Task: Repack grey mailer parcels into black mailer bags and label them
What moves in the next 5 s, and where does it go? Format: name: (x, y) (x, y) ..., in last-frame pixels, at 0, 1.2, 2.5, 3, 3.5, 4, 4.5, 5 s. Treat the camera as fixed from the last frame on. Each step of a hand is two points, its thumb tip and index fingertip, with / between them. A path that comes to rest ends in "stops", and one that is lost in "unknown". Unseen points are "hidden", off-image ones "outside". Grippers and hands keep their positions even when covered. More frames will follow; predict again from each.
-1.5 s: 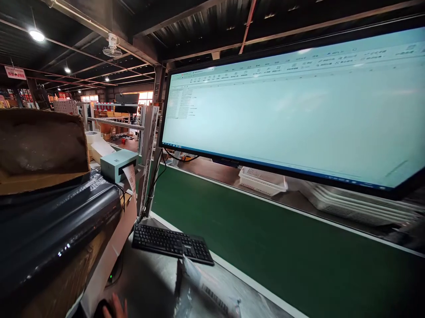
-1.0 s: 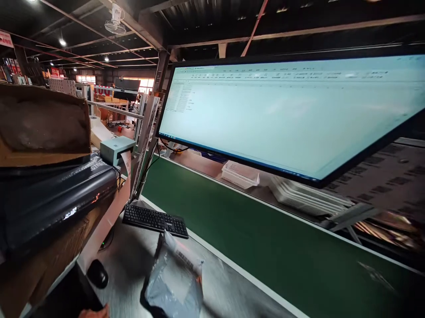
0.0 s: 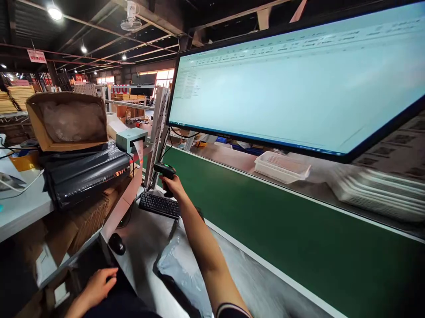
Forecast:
black handheld barcode scanner: (166, 174) (172, 174) hidden hidden hidden outside stops
black mailer bag: (90, 170) (96, 164) (89, 174) (103, 172) (107, 175) (114, 186) (116, 216) (113, 210)
left hand: (116, 279)/(121, 270) (88, 164)/(84, 163) (113, 183)/(112, 185) (94, 168)/(95, 159) (91, 163)/(94, 158) (105, 171)/(106, 165) (121, 213)/(122, 205) (120, 239)/(118, 243)

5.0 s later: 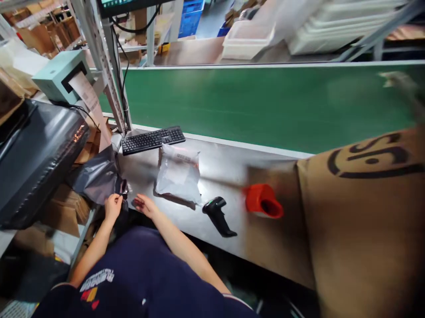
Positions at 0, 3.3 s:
grey mailer parcel: (179, 175) (179, 216)
black mailer bag: (100, 178) (159, 169)
left hand: (120, 196)/(120, 200) (152, 196)/(141, 183)
right hand: (139, 194)/(139, 195) (201, 230)/(209, 230)

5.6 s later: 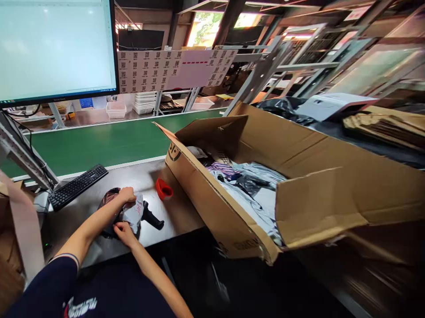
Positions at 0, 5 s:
left hand: (136, 196)/(132, 192) (93, 238)/(96, 233)
right hand: (111, 225)/(119, 234) (146, 223)/(142, 218)

